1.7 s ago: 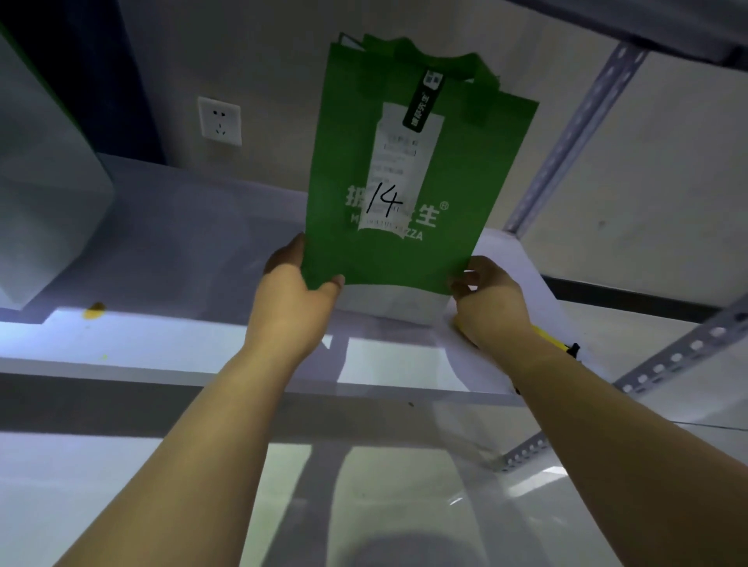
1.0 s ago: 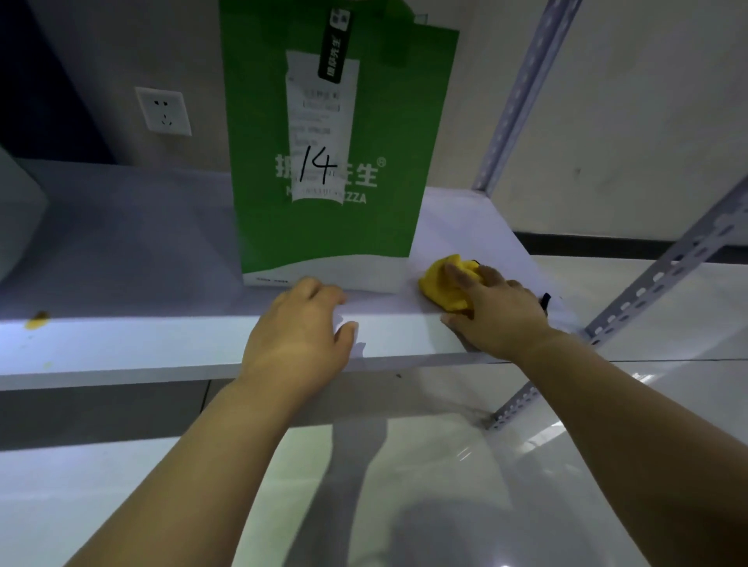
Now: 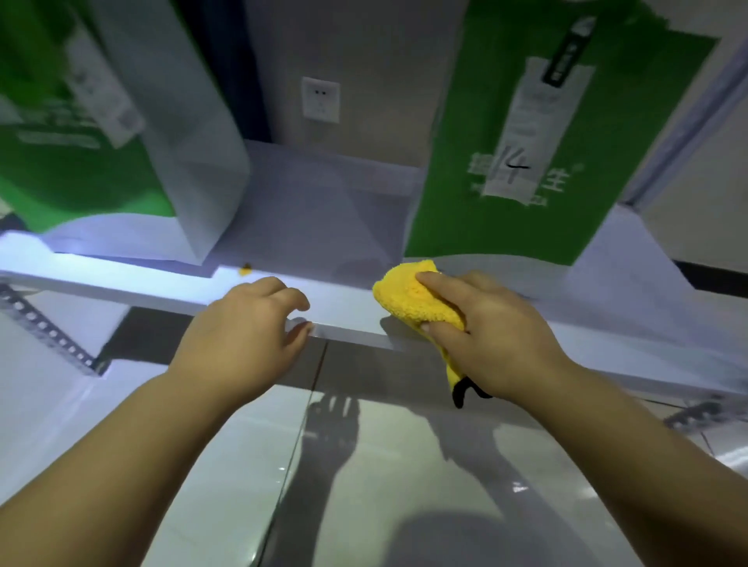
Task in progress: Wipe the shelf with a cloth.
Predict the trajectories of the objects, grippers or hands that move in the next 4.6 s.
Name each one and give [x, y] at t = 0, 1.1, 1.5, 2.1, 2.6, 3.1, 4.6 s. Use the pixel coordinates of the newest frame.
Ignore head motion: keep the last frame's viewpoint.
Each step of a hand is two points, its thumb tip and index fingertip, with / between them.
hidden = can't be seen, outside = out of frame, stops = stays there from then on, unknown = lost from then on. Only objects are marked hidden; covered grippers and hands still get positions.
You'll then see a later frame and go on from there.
green Mister Pizza bag with barcode label: [111, 134] [111, 134] [111, 134] [111, 134] [111, 134] [111, 134] [329, 110]
yellow cloth with black trim: [418, 302] [257, 279] [281, 271] [297, 281] [320, 267] [358, 306] [358, 306]
left hand: [311, 316]/[307, 298] [195, 327]/[196, 279] [188, 330]/[194, 282] [191, 334]/[199, 300] [206, 311]/[201, 291] [100, 268]/[106, 248] [207, 159]/[208, 148]
right hand: [424, 314]/[414, 259] [256, 294]/[228, 267] [279, 279]/[252, 254] [290, 293]/[264, 265] [310, 280]/[300, 250] [212, 214]/[217, 189] [369, 162]/[366, 169]

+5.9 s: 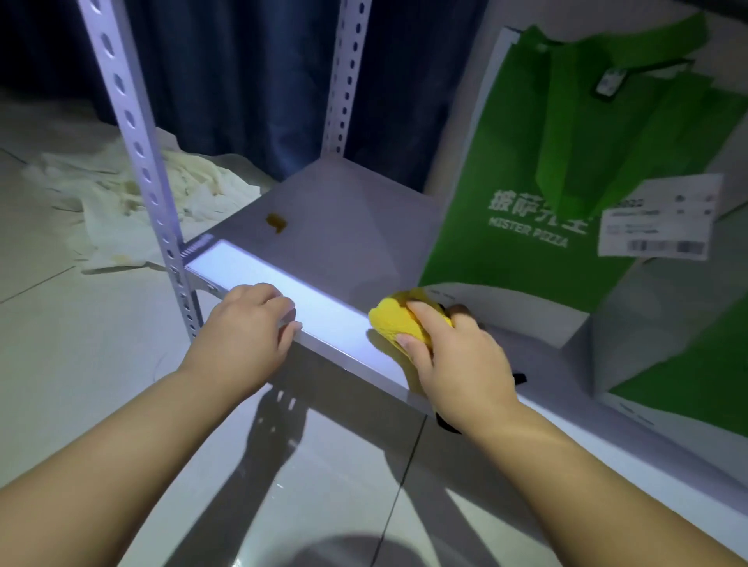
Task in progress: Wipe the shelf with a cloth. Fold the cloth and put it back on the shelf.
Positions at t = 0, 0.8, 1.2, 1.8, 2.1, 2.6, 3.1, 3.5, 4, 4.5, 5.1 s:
yellow cloth with black trim: [407, 321] [302, 241] [266, 207] [287, 231] [272, 237] [305, 258] [340, 343] [380, 415] hidden hidden hidden
left hand: [294, 314]/[289, 312] [270, 280]/[265, 281] [269, 280]/[264, 282] [266, 281]/[263, 288] [265, 284]/[264, 282] [267, 296]/[264, 297] [283, 375]/[273, 367] [142, 399]/[144, 356] unknown
right hand: [401, 330]/[409, 299] [291, 245]/[301, 216] [259, 217]/[255, 200] [283, 238]/[269, 215] [269, 250]/[254, 223] [303, 271]/[292, 244] [346, 356]/[326, 325] [413, 451]/[361, 304] unknown

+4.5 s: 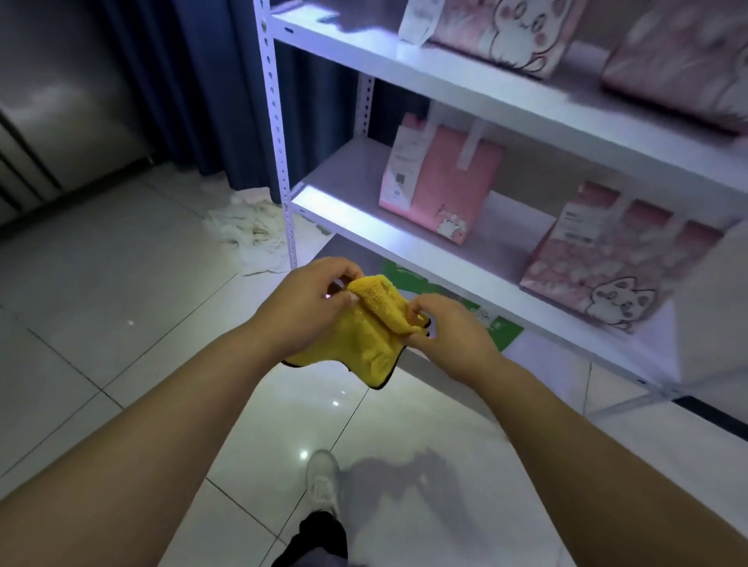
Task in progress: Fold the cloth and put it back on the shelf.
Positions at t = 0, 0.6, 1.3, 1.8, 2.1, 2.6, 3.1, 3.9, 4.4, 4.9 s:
yellow cloth with black trim: [362, 331] [468, 332] [491, 296] [562, 233] [608, 220] [561, 289] [581, 290] [581, 302] [555, 271] [665, 303]
left hand: [357, 290]/[367, 289] [433, 326]/[443, 276] [444, 277]/[410, 254] [439, 111]/[435, 104] [456, 87]/[455, 79] [487, 135]/[445, 156] [619, 195]/[607, 216] [534, 244]/[546, 140] [560, 187]/[568, 175] [664, 220]/[660, 200]
right hand: [399, 333]/[407, 325] [460, 292]/[471, 292] [630, 267]/[603, 254] outside outside outside [651, 222]/[649, 208] [697, 219]/[665, 176] [666, 254]/[701, 242] outside

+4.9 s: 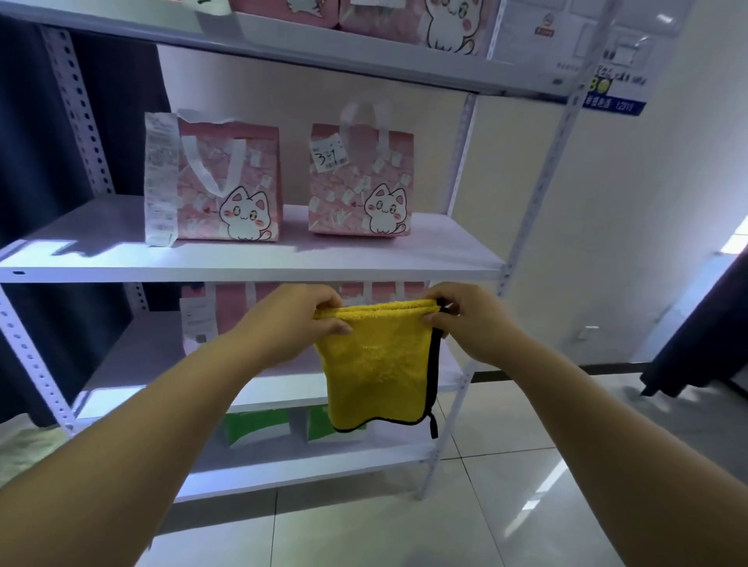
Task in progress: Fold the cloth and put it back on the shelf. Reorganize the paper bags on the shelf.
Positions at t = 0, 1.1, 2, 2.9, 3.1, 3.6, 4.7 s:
yellow cloth with black trim: [380, 362] [468, 223] [453, 255] [463, 241] [464, 241] [464, 241] hidden
pink cat bag with receipt 046: [415, 23] [415, 23] [415, 23] [415, 23] [415, 23] [415, 23] outside
left hand: [353, 325]/[347, 316] [449, 225]/[449, 218] [439, 232]/[437, 227] [449, 230]/[446, 225] [442, 199]/[439, 194] [402, 88]/[397, 84] outside
right hand: [422, 313]/[417, 311] [502, 220]/[497, 216] [480, 240]/[477, 229] [469, 225]/[461, 221] [461, 195]/[454, 193] [437, 80]/[430, 79] [472, 22]/[475, 20]

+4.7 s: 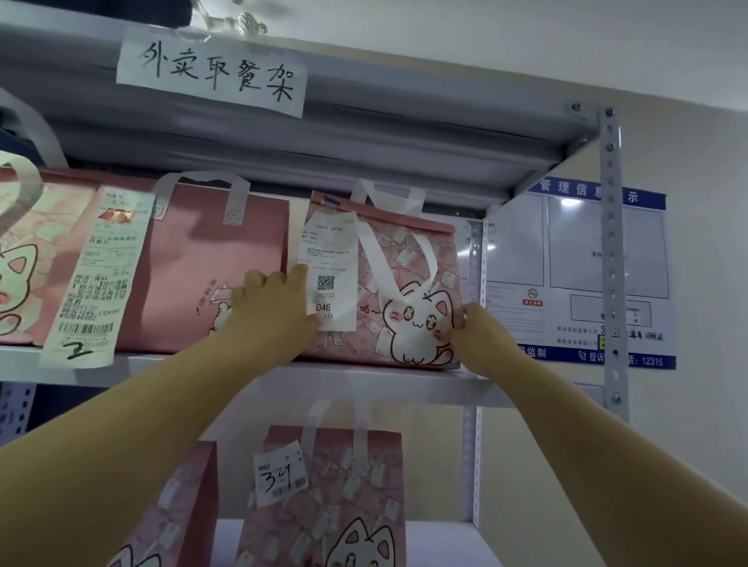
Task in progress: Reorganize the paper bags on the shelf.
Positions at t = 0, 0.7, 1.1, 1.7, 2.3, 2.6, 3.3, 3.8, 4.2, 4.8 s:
pink cat bag with receipt 046: [380, 284] [457, 289] stops
plain pink bag with receipt marked 2: [187, 269] [187, 269] [187, 269] [187, 269] [186, 271] [218, 275] stops
pink cat bag with receipt marked 3: [35, 257] [35, 257] [35, 257] [35, 257] [35, 257] [35, 257] [35, 257] [42, 255] [25, 257] outside
left hand: [317, 309]/[300, 264] [394, 323]/[382, 284] [383, 315]/[371, 287] [139, 304]/[134, 279] [86, 305]/[72, 258] [123, 308]/[114, 264] [5, 295]/[8, 267] outside outside outside
right hand: [445, 330]/[448, 329] [521, 336]/[532, 326] [523, 289]/[535, 273] [272, 307]/[283, 296] [253, 311]/[267, 311] [278, 310]/[308, 310] [144, 267]/[170, 251] outside/[44, 262] outside/[52, 272] outside/[2, 251]

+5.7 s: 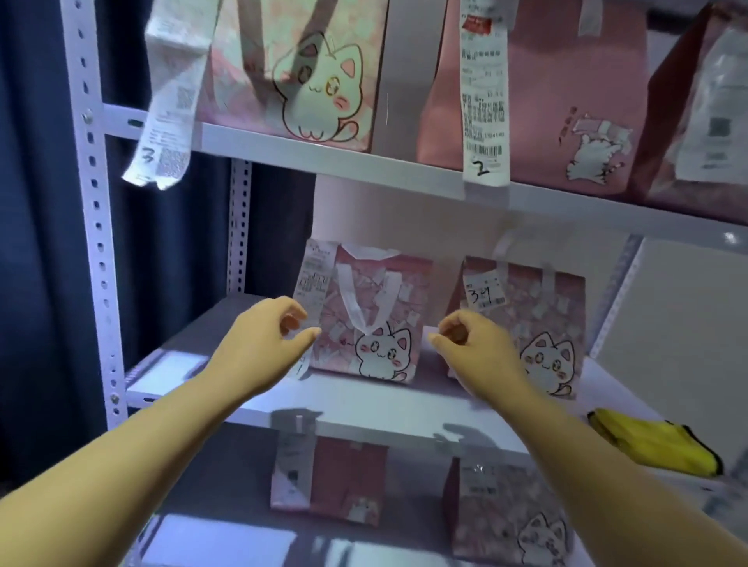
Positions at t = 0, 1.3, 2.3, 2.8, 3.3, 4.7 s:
pink cat bag with long receipt: [365, 313] [319, 323] [269, 319] stops
pink cat bag with label marked 39: [520, 325] [520, 325] [520, 325] [506, 326] [505, 330] [503, 349]
left hand: [321, 326]/[307, 316] [243, 342]/[236, 332] [383, 357]/[382, 348] [483, 366]/[467, 335] [477, 372]/[480, 353] [418, 486]/[414, 461]
right hand: [431, 332]/[439, 334] [359, 371]/[363, 357] [461, 378]/[461, 376] [570, 373]/[586, 359] [561, 386]/[569, 372] [533, 499]/[535, 490]

